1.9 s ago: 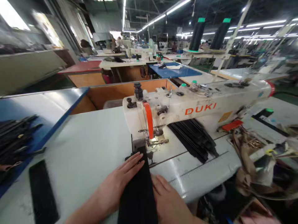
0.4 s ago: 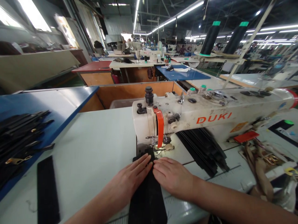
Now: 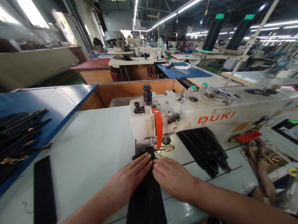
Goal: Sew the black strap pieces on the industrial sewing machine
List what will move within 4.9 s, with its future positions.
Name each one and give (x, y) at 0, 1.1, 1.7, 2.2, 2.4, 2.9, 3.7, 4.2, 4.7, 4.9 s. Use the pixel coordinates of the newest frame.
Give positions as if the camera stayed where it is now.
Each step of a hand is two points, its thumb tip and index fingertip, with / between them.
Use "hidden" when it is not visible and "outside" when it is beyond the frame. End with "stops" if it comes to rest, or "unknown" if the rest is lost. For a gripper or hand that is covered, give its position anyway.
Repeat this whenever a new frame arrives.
black zipper strap piece with gold pull: (148, 190) (148, 184) (148, 187) (147, 190) (147, 190) (147, 189) (147, 189) (147, 189) (148, 189) (147, 183)
left hand: (141, 177)/(156, 163) (138, 172)/(155, 157) (135, 178)/(152, 162) outside/(162, 220) outside/(162, 220) outside/(163, 221) outside/(162, 219) outside/(162, 220) (144, 169)/(141, 177) (150, 214)/(155, 201)
right hand: (155, 174)/(153, 172) (155, 167)/(152, 166) (156, 167)/(154, 167) (173, 221)/(162, 219) outside outside outside outside outside outside

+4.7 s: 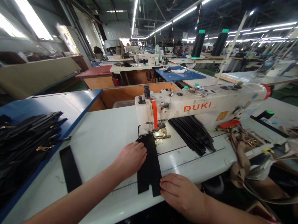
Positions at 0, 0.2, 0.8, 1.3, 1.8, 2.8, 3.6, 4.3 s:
left hand: (146, 151)/(144, 157) (151, 179)/(155, 172) (155, 198)/(162, 188) (154, 198)/(163, 188) (155, 199)/(162, 189) (154, 201)/(163, 190) (156, 192)/(162, 187) (154, 150)/(154, 141)
right hand: (163, 199)/(161, 198) (163, 198)/(161, 198) (166, 197)/(164, 196) (167, 196)/(164, 196) (167, 195)/(165, 195) (168, 197)/(164, 196) (163, 194)/(159, 185) (161, 175)/(156, 173)

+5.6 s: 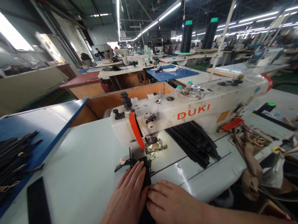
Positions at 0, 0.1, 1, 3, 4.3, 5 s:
black zipper strap piece with gold pull: (144, 187) (144, 186) (147, 193) outside (142, 211) (141, 204)
left hand: (145, 188)/(148, 170) (144, 188)/(147, 170) (147, 188)/(147, 170) outside (144, 159)/(142, 161) (145, 160)/(144, 160)
right hand: (149, 210)/(147, 204) (149, 211)/(147, 204) (153, 166)/(149, 165) outside (145, 171)/(151, 176) (148, 188)/(146, 179)

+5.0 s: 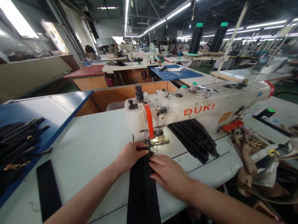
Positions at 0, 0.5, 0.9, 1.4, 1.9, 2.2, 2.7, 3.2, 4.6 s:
black zipper strap piece with gold pull: (142, 190) (143, 185) (145, 188) (144, 196) (145, 201) (146, 195) (147, 185) (147, 182) (146, 176)
left hand: (148, 151)/(146, 152) (147, 150)/(146, 150) (146, 165)/(151, 156) (147, 166)/(152, 158) (149, 166)/(154, 159) (149, 163)/(153, 158) (149, 153)/(152, 149) (149, 156)/(151, 150) outside/(159, 214)
right hand: (150, 176)/(149, 169) (149, 177)/(148, 169) (149, 177)/(147, 165) (158, 202)/(150, 176) (152, 181)/(149, 177) (152, 175)/(150, 173) (152, 163)/(149, 163) (153, 163)/(150, 162) (171, 206)/(162, 201)

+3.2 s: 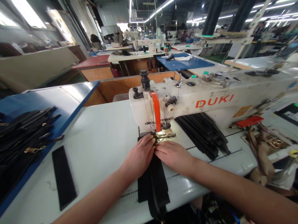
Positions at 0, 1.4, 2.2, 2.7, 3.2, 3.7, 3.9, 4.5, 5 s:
left hand: (154, 148)/(157, 142) (156, 214)/(164, 204) (152, 216)/(166, 203) (145, 220)/(164, 199) (155, 222)/(164, 204) (163, 221)/(171, 203) (159, 219)/(169, 203) (157, 219)/(168, 204) (157, 217)/(169, 202)
right hand: (158, 156)/(156, 154) (177, 200)/(167, 193) (176, 210)/(168, 197) (164, 212)/(158, 189) (165, 213)/(159, 190) (172, 212)/(164, 190) (175, 203)/(166, 186) (183, 203)/(172, 195) (184, 203)/(172, 196)

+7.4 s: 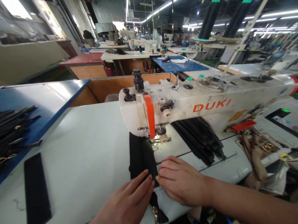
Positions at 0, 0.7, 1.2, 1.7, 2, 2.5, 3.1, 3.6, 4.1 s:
black zipper strap piece with gold pull: (142, 162) (142, 159) (141, 157) (141, 156) (141, 157) (142, 155) (143, 154) (143, 155) (141, 158)
left hand: (142, 199)/(156, 187) (147, 187)/(151, 178) (147, 189)/(151, 180) (143, 186)/(153, 174) (145, 182)/(156, 166) (145, 184)/(152, 173) (148, 186)/(150, 171) (149, 188)/(153, 175) (143, 186)/(153, 175)
right hand: (163, 189)/(157, 184) (162, 170)/(158, 169) (160, 174)/(155, 172) (158, 176)/(154, 175) (160, 171)/(159, 173) (160, 173)/(161, 172) (160, 172)/(163, 171) (160, 171)/(161, 171) (159, 175)/(156, 175)

